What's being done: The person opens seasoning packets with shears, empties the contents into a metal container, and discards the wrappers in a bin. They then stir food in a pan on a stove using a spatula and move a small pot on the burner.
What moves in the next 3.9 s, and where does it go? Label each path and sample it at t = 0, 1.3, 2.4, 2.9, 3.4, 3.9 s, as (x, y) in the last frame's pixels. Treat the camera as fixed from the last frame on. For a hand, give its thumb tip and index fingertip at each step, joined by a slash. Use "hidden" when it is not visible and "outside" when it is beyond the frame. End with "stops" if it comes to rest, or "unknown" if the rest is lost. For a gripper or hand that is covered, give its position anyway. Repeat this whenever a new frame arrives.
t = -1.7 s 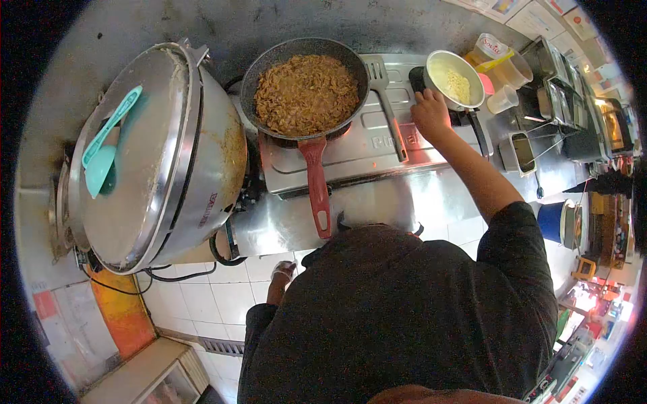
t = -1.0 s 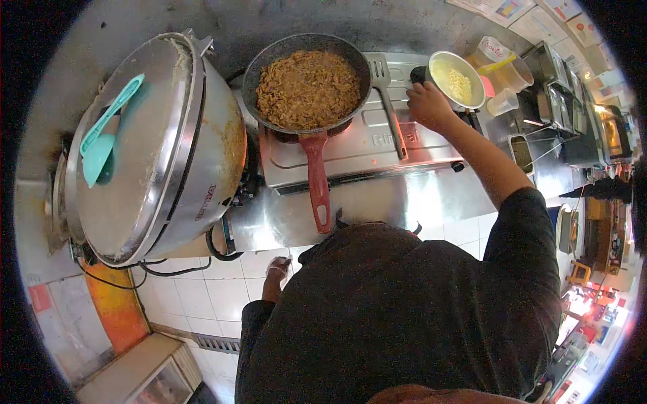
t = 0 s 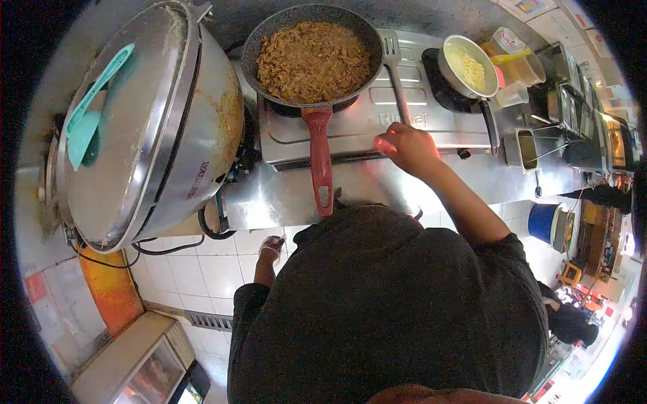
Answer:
grey slotted spatula: (396, 81) (396, 81) (437, 43) (366, 26) (347, 36) (321, 33)
left hand: (285, 237)/(281, 242) (280, 239)/(280, 232) (291, 249)/(284, 253) (282, 237)/(280, 243) (286, 244)/(279, 251) (285, 237)/(281, 245)
right hand: (386, 148)/(384, 143) (500, 362)/(464, 392) (496, 93)/(496, 100) (395, 28)/(413, 28) (406, 42)/(422, 30) (362, 25)/(375, 23)

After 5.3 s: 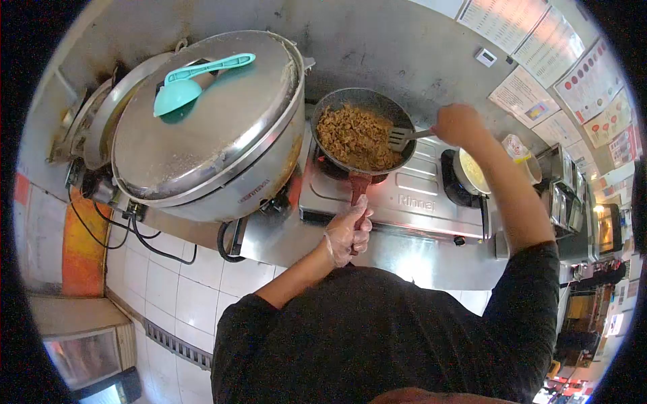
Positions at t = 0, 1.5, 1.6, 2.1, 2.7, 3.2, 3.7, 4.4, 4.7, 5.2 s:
grey slotted spatula: (412, 136) (368, 133) (374, 122) (405, 128) (417, 127) (444, 134) (450, 134) (454, 138) (446, 137) (449, 139)
left hand: (361, 197)/(370, 216) (341, 195)/(357, 209) (340, 194)/(357, 209) (337, 184)/(321, 196) (361, 161)/(347, 165) (354, 133)/(339, 125) (348, 136)/(340, 128) (363, 126)/(352, 125) (427, 165)/(416, 165) (511, 372)/(509, 338)
right hand: (434, 130)/(449, 126) (416, 148)/(405, 136) (427, 136)/(423, 126) (443, 143)/(446, 144) (439, 145)/(442, 150) (445, 148)/(451, 152) (446, 147)/(449, 149) (445, 150)/(450, 152) (444, 152)/(449, 157) (460, 144)/(460, 141)

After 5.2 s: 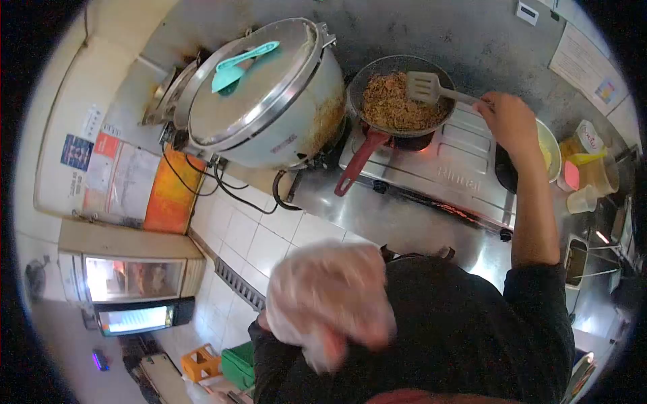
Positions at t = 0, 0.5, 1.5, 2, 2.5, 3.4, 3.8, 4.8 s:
grey slotted spatula: (445, 93) (431, 108) (432, 107) (418, 108) (412, 112) (420, 85) (430, 120) (446, 73)
left hand: (321, 369)/(367, 332) (336, 306)/(336, 297) (330, 253)/(341, 254) (342, 159)/(356, 161) (362, 163)/(362, 169) (359, 163)/(358, 164) (360, 163)/(359, 163) (360, 166)/(363, 176)
right hand: (480, 105)/(486, 102) (462, 108)/(469, 106) (475, 99)/(476, 94) (460, 110)/(463, 110) (451, 116)/(452, 115) (466, 78)/(458, 69) (464, 118)/(459, 113) (469, 63)/(472, 58)

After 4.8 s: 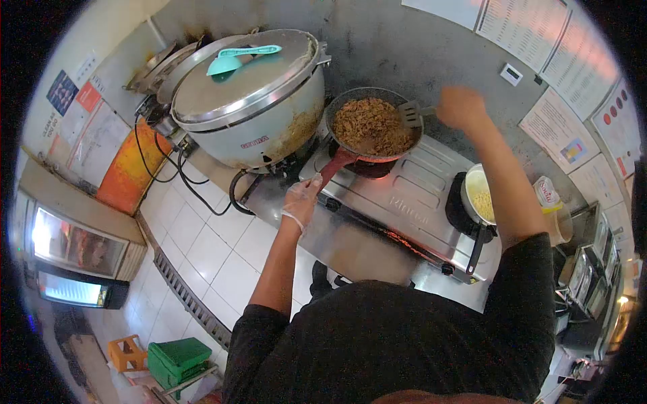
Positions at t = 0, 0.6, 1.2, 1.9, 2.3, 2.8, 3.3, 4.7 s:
grey slotted spatula: (420, 112) (392, 113) (372, 112) (364, 108) (375, 115) (388, 120) (403, 129) (418, 133)
frying pan with red handle: (374, 125) (371, 125) (351, 114) (340, 109) (344, 111) (350, 112) (358, 115) (374, 126)
left hand: (321, 177)/(321, 189) (318, 179)/(320, 190) (319, 178)/(318, 191) (312, 171)/(313, 186) (316, 173)/(324, 181) (317, 177)/(321, 186) (311, 178)/(305, 189) (371, 127)/(361, 121)
right hand: (443, 107)/(446, 103) (429, 125)/(426, 119) (409, 120)/(405, 117) (400, 119)/(395, 112) (408, 122)/(412, 114) (413, 131)/(425, 134) (433, 141)/(444, 143) (436, 147)/(446, 151)

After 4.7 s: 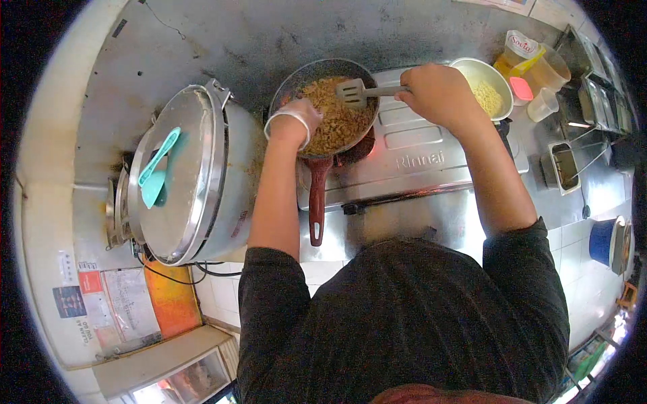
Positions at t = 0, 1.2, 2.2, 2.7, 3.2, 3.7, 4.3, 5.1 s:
grey slotted spatula: (372, 92) (370, 102) (366, 117) (337, 126) (351, 134) (365, 71) (331, 103) (309, 66)
left hand: (322, 116)/(308, 117) outside (347, 299)/(343, 296) (302, 224)/(310, 216) (310, 216)/(318, 221) (312, 215)/(319, 220) (313, 214)/(321, 218) (311, 214)/(325, 220)
right hand: (402, 92)/(415, 88) (411, 106)/(417, 96) (401, 90)/(390, 88) (374, 110)/(370, 109) (380, 118)/(382, 117) (378, 45)/(382, 39) (369, 82)/(358, 79) (341, 31)/(342, 28)

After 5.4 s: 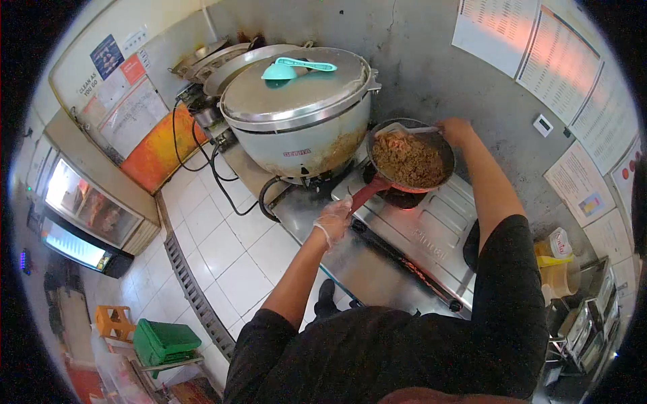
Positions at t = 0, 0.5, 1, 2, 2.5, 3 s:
grey slotted spatula: (412, 130) (440, 136) (442, 167) (417, 150) (404, 149) (413, 169)
frying pan with red handle: (409, 157) (409, 156) (402, 150) (396, 146) (389, 141) (397, 144)
left hand: (350, 198)/(351, 212) (350, 199)/(353, 206) (358, 202)/(365, 211) (358, 206)/(351, 223) (346, 205)/(339, 222) (344, 210)/(348, 230)
right hand: (446, 131)/(440, 127) (480, 135)/(474, 130) (460, 164)/(469, 166) (432, 168)/(432, 160) (428, 161)/(429, 159) (420, 193)/(429, 188)

